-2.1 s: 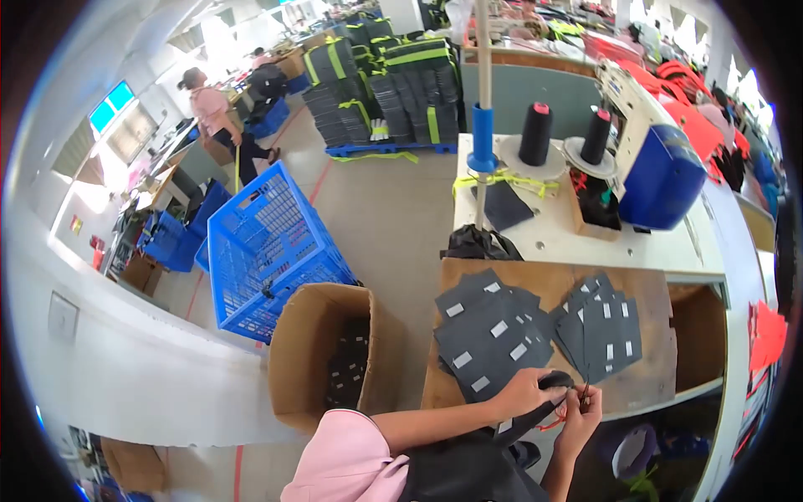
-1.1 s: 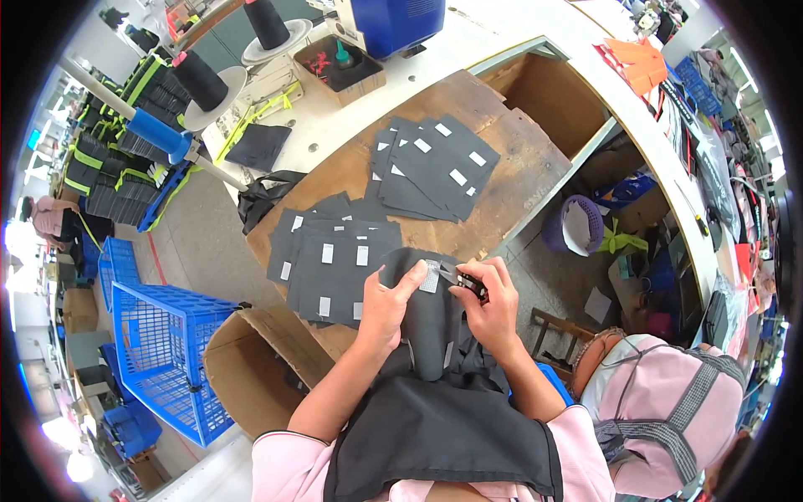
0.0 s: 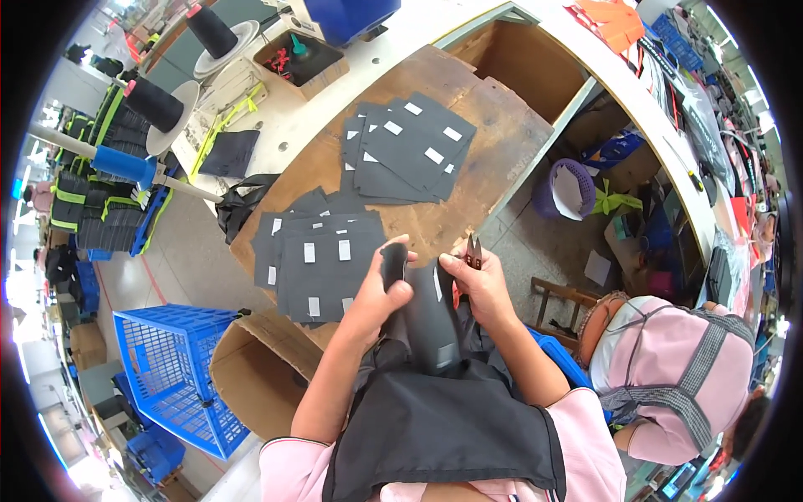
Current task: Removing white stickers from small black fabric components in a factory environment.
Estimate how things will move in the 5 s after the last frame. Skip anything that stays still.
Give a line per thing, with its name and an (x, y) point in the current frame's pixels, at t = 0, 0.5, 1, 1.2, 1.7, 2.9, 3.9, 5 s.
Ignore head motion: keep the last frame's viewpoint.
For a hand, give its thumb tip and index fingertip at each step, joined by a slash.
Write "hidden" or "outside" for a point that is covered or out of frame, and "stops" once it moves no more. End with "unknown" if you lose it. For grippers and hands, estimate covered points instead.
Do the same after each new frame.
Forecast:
small black thread snips with orange loop: (473, 254) (487, 265) (478, 269) (464, 276) (448, 276) hidden hidden (553, 304)
black fabric piece with white stickers: (428, 311) (426, 307) (426, 308) (428, 310) (434, 314) (451, 320) (488, 315) (523, 311)
left hand: (410, 275)/(403, 251) (412, 287)/(403, 242) (423, 278)/(422, 268) (426, 281)/(421, 271) (415, 285)/(414, 266) (450, 291)/(439, 255) (482, 273)/(484, 253) (523, 281)/(534, 267)
right hand: (444, 256)/(454, 266) (464, 254)/(476, 268) (466, 275)/(481, 253) (462, 282)/(470, 264) (450, 285)/(457, 274) (452, 266)/(453, 257) (505, 292)/(519, 282) (538, 308)/(548, 300)

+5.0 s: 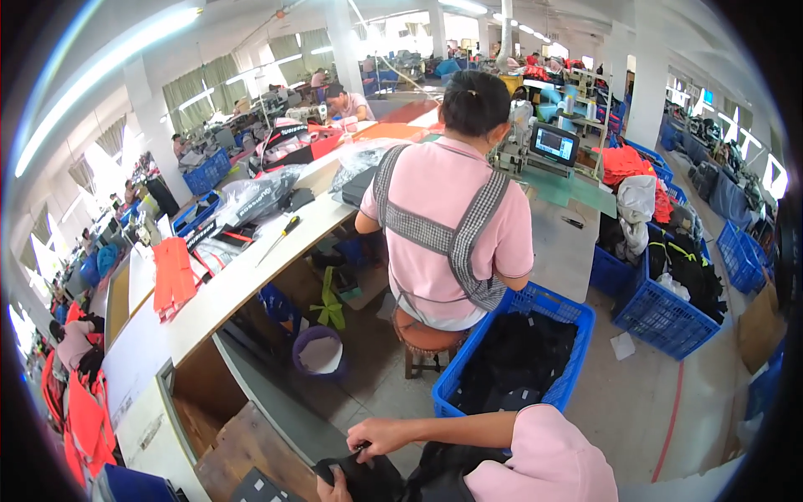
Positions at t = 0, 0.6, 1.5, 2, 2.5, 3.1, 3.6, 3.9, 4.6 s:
small black thread snips with orange loop: (360, 448) (350, 481) (333, 501) outside outside outside outside outside outside
black fabric piece with white stickers: (358, 481) outside outside outside outside outside stops
black fabric piece with white stickers: outside outside outside outside outside (261, 501) outside outside outside
left hand: (347, 468)/(338, 456) outside outside outside outside outside outside outside outside
right hand: (361, 463)/(357, 452) (353, 485)/(337, 478) (342, 500)/(325, 496) outside outside outside outside outside outside

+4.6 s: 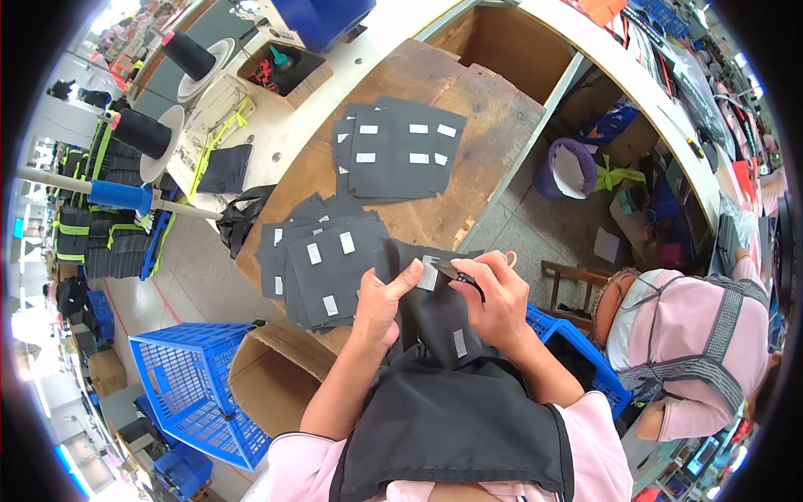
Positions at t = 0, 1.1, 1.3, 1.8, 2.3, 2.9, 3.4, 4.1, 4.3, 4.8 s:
small black thread snips with orange loop: (457, 274) (454, 278) (457, 276) (477, 259) (478, 279) (472, 274) (461, 277) (460, 275) (471, 288) (460, 277)
left hand: (420, 261)/(418, 264) (415, 264)/(413, 265) (418, 265)/(416, 265) (407, 253)/(410, 256) (427, 273)/(427, 268) (431, 276)/(428, 270) stops
right hand: (458, 283)/(461, 264) (455, 285)/(458, 267) (458, 283)/(460, 269) (456, 279)/(459, 270) (472, 281)/(477, 260) (470, 283)/(473, 265) (465, 284)/(465, 267) (473, 286)/(468, 269) (476, 296)/(473, 279) (471, 288)/(468, 275)

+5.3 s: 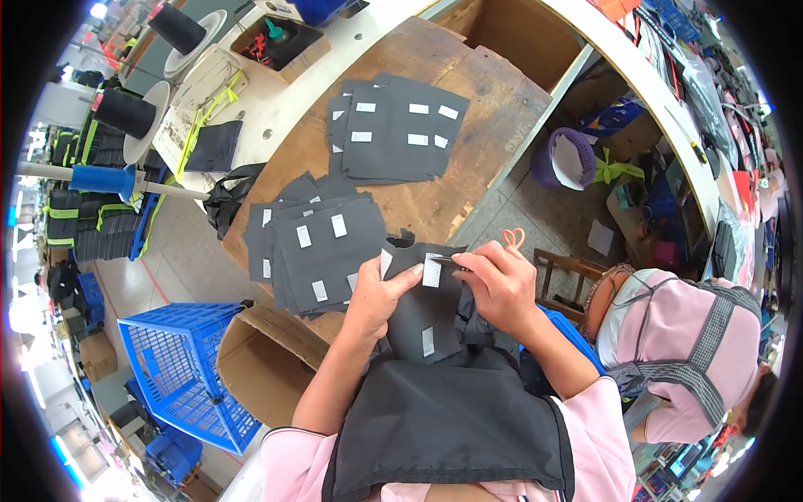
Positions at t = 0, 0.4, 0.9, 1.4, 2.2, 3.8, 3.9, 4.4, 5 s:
left hand: (423, 269)/(425, 261) (422, 268)/(425, 259) (428, 263)/(430, 254) (417, 249)/(417, 244) (422, 257)/(423, 251) (443, 278)/(434, 254) (440, 277)/(431, 253) (441, 283)/(431, 258) (442, 287)/(432, 262)
right hand: (466, 274)/(463, 259) (463, 273)/(467, 255) (444, 255)/(450, 252) (461, 267)/(471, 247) (464, 264)/(470, 250) (463, 279)/(470, 255) (456, 278)/(460, 258) (459, 280)/(464, 261) (471, 284)/(474, 266)

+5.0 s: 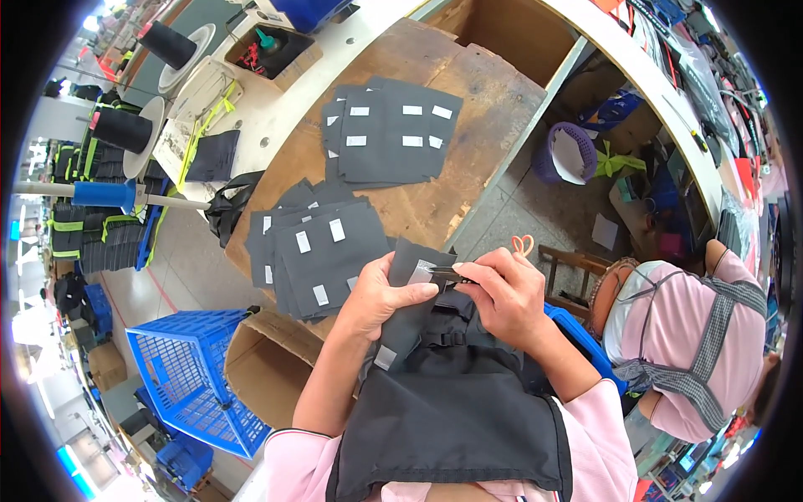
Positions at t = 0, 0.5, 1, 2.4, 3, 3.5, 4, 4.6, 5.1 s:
small black thread snips with orange loop: (452, 275) (464, 277) (455, 280) (439, 274) (438, 277) (446, 168) (434, 123) (472, 247) (447, 255)
black fabric piece with white stickers: (405, 306) (403, 307) (404, 308) (418, 293) (423, 294) (329, 254) stops
black fabric piece with white stickers: (385, 129) (385, 129) (385, 129) (385, 129) (385, 129) (385, 129) (381, 127) (408, 278) (403, 294)
left hand: (436, 288)/(427, 263) (437, 292)/(429, 264) (438, 295)/(431, 266) (398, 253)/(408, 259) (397, 245)/(411, 260) (312, 251)/(264, 228) (363, 220)/(318, 186) (421, 251)/(417, 238) (429, 271)/(415, 244)
right hand: (466, 284)/(466, 266) (457, 288)/(463, 267) (461, 288)/(463, 272) (446, 284)/(445, 262) (447, 283)/(446, 266) (434, 174)/(448, 158) (423, 128)/(429, 120) (455, 254)/(463, 222) (443, 262)/(447, 239)

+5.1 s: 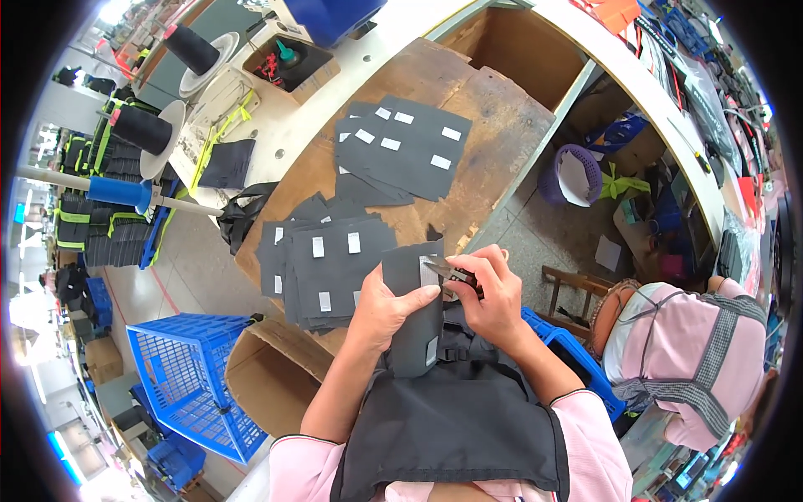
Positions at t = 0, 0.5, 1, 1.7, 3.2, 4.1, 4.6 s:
small black thread snips with orange loop: (455, 274) (456, 279) (453, 285) (456, 289) (472, 294) (452, 290) (456, 291)
black fabric piece with white stickers: (413, 309) (411, 311) (410, 315) (410, 318) (427, 290) (431, 303) (433, 304)
left hand: (437, 288)/(425, 262) (438, 292)/(428, 268) (436, 298)/(428, 271) (438, 299)/(427, 273) (422, 282)/(414, 270) (425, 295)/(419, 259) (429, 297)/(421, 257)
right hand: (451, 280)/(456, 258) (450, 285)/(453, 265) (450, 289)/(454, 273) (451, 295)/(456, 277) (466, 306)/(474, 282) (471, 300)/(467, 285) (469, 300)/(466, 283)

